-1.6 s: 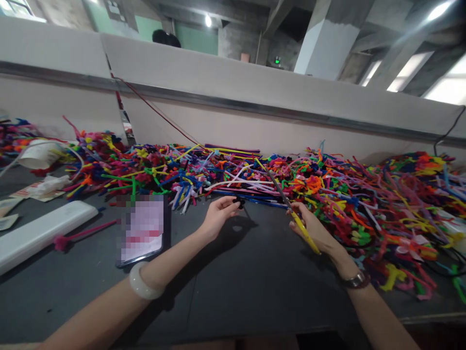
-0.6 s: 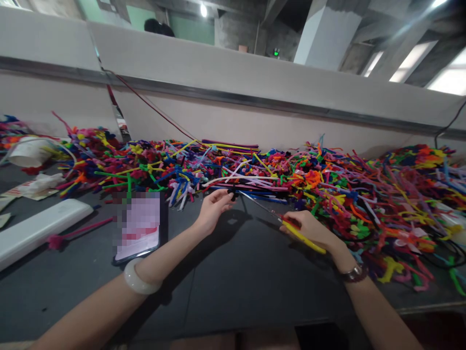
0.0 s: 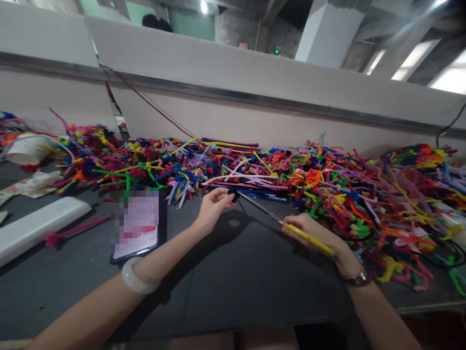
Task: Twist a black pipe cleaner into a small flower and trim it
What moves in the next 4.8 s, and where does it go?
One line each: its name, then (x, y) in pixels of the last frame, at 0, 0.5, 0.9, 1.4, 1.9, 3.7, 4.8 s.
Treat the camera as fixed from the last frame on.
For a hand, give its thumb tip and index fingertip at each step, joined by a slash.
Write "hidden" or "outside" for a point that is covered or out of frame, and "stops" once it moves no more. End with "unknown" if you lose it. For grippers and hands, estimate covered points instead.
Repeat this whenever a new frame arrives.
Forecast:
right hand: (282, 230)/(290, 237) (281, 231)/(290, 238) (281, 232)/(288, 237) (286, 228)/(291, 233) (282, 234)/(294, 237) (296, 233)/(294, 232) (287, 246)/(298, 246)

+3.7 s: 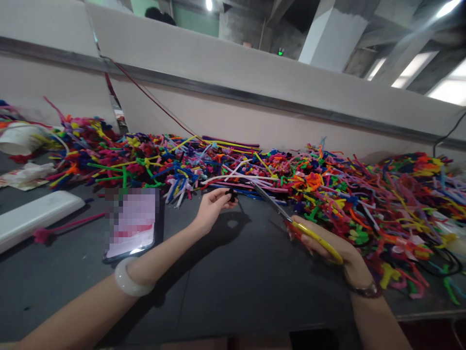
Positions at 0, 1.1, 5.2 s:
scissors with yellow and red handles: (288, 220) (284, 235) hidden
right hand: (297, 238)/(294, 236) (287, 250)/(297, 251) unknown

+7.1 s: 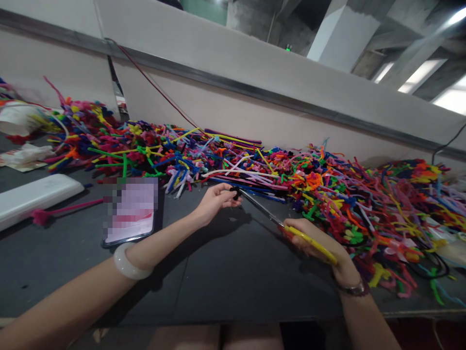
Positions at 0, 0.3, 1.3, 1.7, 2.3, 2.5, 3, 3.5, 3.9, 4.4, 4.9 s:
right hand: (291, 240)/(291, 240) (289, 241)/(293, 239) (296, 239)/(290, 235) (291, 242)/(296, 243) (289, 242)/(297, 244) (288, 243)/(297, 244) (292, 236)/(297, 239) (294, 230)/(289, 232) (286, 238)/(293, 241) stops

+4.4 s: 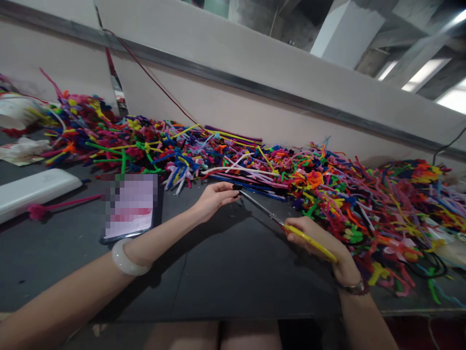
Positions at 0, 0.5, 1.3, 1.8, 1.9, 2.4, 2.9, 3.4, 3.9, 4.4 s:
scissors with yellow and red handles: (283, 225) (284, 225) (289, 211) (285, 216) (284, 217) (283, 222) stops
right hand: (284, 237)/(294, 240) (283, 236)/(295, 238) (288, 226)/(286, 219) (283, 225)/(287, 225) (283, 227)/(286, 228) (281, 232)/(290, 234) (281, 233)/(289, 235) (280, 232)/(290, 236) (284, 235)/(287, 235) (282, 234)/(292, 237)

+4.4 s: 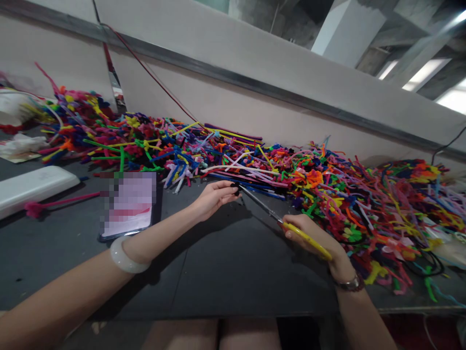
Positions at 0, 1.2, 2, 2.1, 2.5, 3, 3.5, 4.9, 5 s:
scissors with yellow and red handles: (282, 223) (284, 226) (285, 228) (285, 228) (296, 211) (289, 205) (278, 209) (290, 223) (288, 224)
right hand: (281, 233)/(291, 236) (296, 241)/(293, 239) (293, 242)/(296, 241) (293, 242)/(296, 240) (305, 223)/(295, 226) (290, 222)/(280, 210) (275, 219)/(281, 204) (289, 225)/(299, 241) (288, 228)/(299, 244)

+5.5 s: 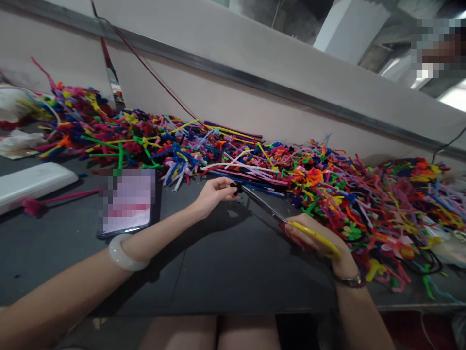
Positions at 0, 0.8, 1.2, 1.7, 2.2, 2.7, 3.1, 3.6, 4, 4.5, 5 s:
scissors with yellow and red handles: (285, 221) (284, 221) (284, 221) (283, 221) (281, 221) (281, 219) (282, 219) (281, 223) (282, 223) (281, 223) (290, 207)
right hand: (286, 227)/(298, 242) (283, 229)/(296, 240) (283, 229)/(296, 240) (282, 229)/(295, 240) (280, 228)/(294, 238) (285, 226)/(285, 238) (296, 233)/(282, 225) (288, 235)/(288, 237) (287, 234)/(292, 238) (283, 233)/(293, 238) (294, 212)/(289, 227)

